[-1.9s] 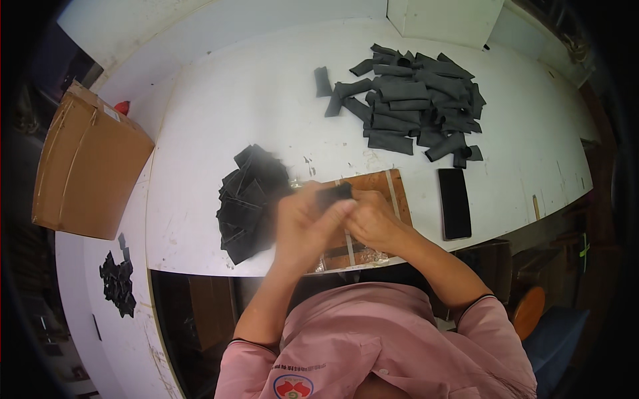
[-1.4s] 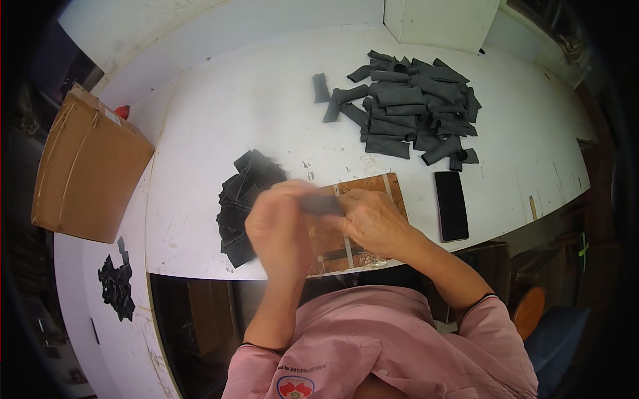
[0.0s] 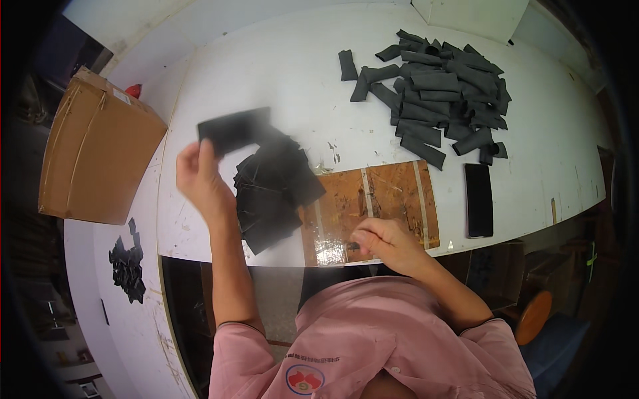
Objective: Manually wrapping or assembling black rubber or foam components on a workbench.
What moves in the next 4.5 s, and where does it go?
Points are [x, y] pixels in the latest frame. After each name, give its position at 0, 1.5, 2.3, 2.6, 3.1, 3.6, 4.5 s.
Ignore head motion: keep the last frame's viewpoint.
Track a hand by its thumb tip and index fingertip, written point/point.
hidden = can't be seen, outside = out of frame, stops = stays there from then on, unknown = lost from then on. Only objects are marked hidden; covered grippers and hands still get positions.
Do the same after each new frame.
dark grey fabric sleeve: [235, 130] [366, 224] [332, 231] [329, 227] [328, 225] [322, 244] [314, 185]
left hand: [209, 146]/[209, 146] [355, 246]/[357, 245] [350, 246]/[346, 245] [342, 240]/[337, 232] [329, 241]/[326, 230] [343, 265]/[329, 241] [314, 209]/[332, 175]
right hand: [357, 235]/[355, 240] [384, 238]/[385, 234] [354, 252]/[360, 246] [367, 235]/[368, 229] [352, 246]/[349, 253] [362, 252]/[364, 251] [351, 179]/[355, 200]

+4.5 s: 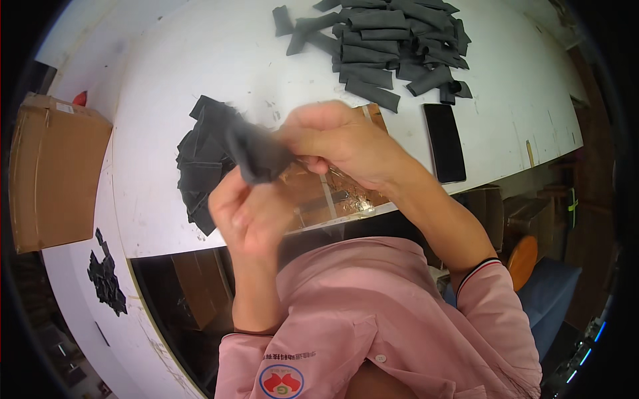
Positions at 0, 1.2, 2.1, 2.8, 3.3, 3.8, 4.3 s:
dark grey fabric sleeve: [258, 152] [290, 134] [326, 144] [323, 112] [323, 112] [325, 145] [284, 147]
left hand: [241, 177]/[257, 134] [213, 163]/[214, 159] [310, 159]/[288, 120] outside/[96, 386] [182, 156]/[176, 90] [280, 154]/[287, 135] [242, 171]/[234, 167]
right hand: [275, 133]/[288, 157] [297, 163]/[301, 137] [304, 184]/[316, 165] [608, 251]/[608, 217] [350, 192]/[364, 80] [294, 176]/[295, 134] [296, 164]/[307, 148]

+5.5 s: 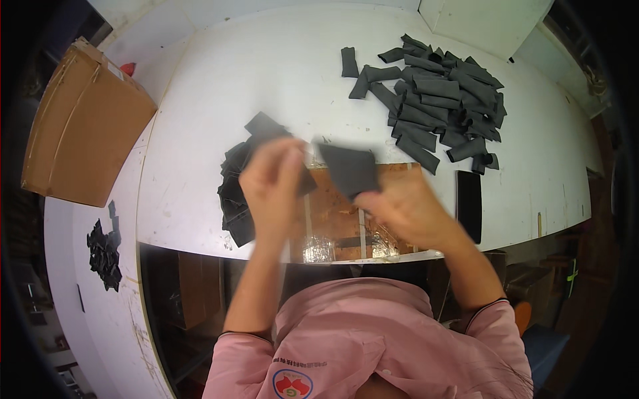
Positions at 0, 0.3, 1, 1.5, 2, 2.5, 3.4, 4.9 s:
dark grey fabric sleeve: [348, 169] [442, 69] hidden hidden hidden hidden hidden hidden
dark grey fabric sleeve: [265, 127] [260, 129] [297, 208] [350, 238] [348, 249] [334, 242] [336, 232] [341, 188]
left hand: [292, 152]/[294, 145] [251, 124]/[240, 123] [255, 240]/[268, 226] [313, 255]/[317, 248] [326, 252]/[335, 254] [330, 251]/[329, 252] [330, 245]/[326, 231] [303, 179]/[348, 140]
right hand: [364, 193]/[376, 202] [436, 125]/[413, 135] [319, 252]/[313, 226] [343, 243]/[356, 244] [367, 247]/[368, 246] [351, 262]/[361, 255] [352, 253]/[348, 253] [363, 171]/[365, 192]

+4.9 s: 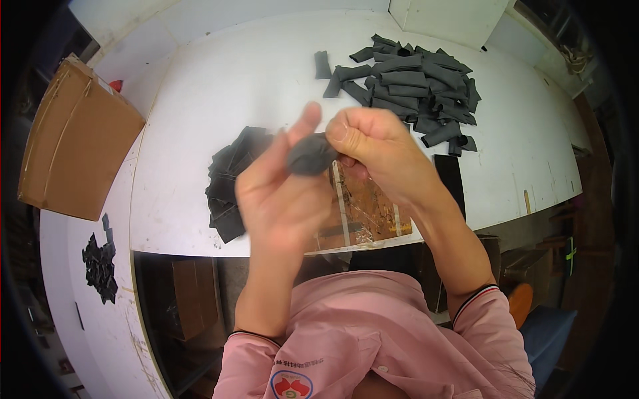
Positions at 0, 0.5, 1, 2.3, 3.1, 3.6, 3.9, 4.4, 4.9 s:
dark grey fabric sleeve: [312, 155] [315, 156] [326, 174] [323, 169] [333, 169] [311, 175] [312, 168] [425, 80] [425, 80]
dark grey fabric sleeve: hidden hidden hidden hidden hidden hidden hidden [278, 169] [333, 220]
left hand: [277, 146]/[313, 111] [293, 159]/[306, 141] [308, 172]/[311, 156] [338, 167]/[334, 146] [336, 164]/[335, 154] [279, 158]/[290, 158] [282, 156]/[290, 157] [283, 183]/[281, 181] [302, 234]/[309, 223]
right hand: [327, 134]/[333, 157] [321, 142]/[330, 167] [326, 155]/[332, 175] [329, 192]/[335, 178] [328, 193]/[335, 181] [322, 199]/[342, 192] [326, 187]/[344, 185] [349, 199]/[345, 211] [326, 226]/[319, 216]

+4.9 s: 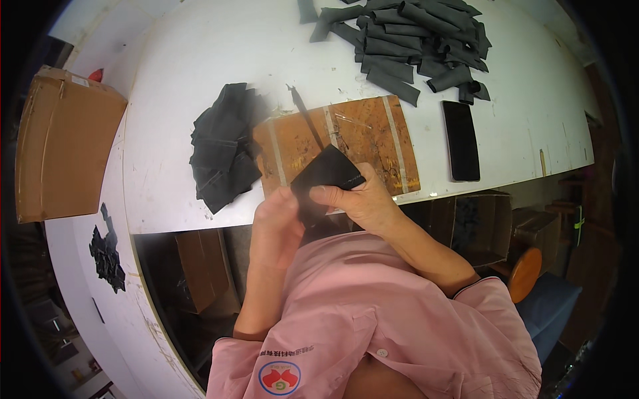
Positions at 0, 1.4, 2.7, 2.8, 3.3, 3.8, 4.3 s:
dark grey fabric sleeve: [326, 180] [285, 159] [311, 172] [308, 173] [316, 111] [296, 110] [332, 108]
left hand: [293, 199]/[300, 184] [303, 190]/[298, 184] [301, 178]/[295, 164] [296, 167]/[290, 151] [287, 116]/[300, 95] [293, 122]/[289, 105] [353, 130]/[338, 126]
right hand: [317, 189]/[309, 178] [324, 191]/[329, 187] [320, 166]/[328, 164] [317, 154]/[327, 151] [324, 104]/[333, 123] [324, 121]/[338, 114] [323, 144]/[330, 138]

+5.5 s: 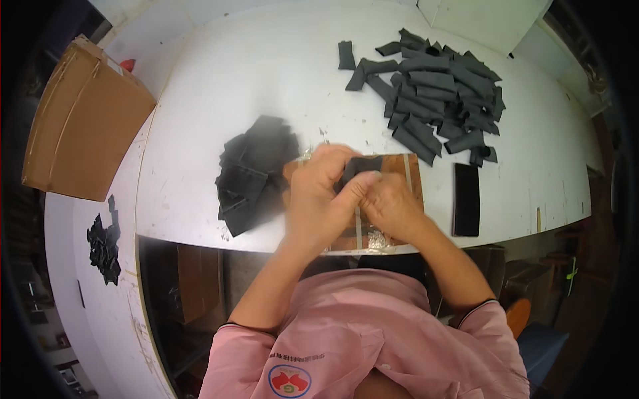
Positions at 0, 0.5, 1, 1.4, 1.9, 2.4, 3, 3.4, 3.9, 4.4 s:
dark grey fabric sleeve: hidden [267, 131] [309, 177] [356, 221] [356, 228] [347, 234] [329, 200] [329, 199] [339, 216] [347, 204]
left hand: [363, 175]/[360, 166] [270, 133]/[262, 130] [287, 183]/[293, 181] [324, 221]/[324, 215] [333, 228]/[337, 229] [338, 229]/[338, 230] [336, 233]/[330, 221] [324, 229]/[320, 212] [340, 242]/[335, 207] [320, 209]/[312, 182]
right hand: [353, 193]/[356, 187] [416, 149]/[397, 167] [355, 228]/[359, 218] [351, 233]/[357, 227] [376, 227]/[375, 224] [355, 251]/[361, 234] [352, 228]/[353, 222] [349, 220]/[350, 230] [358, 217]/[357, 225] [358, 207]/[368, 205]

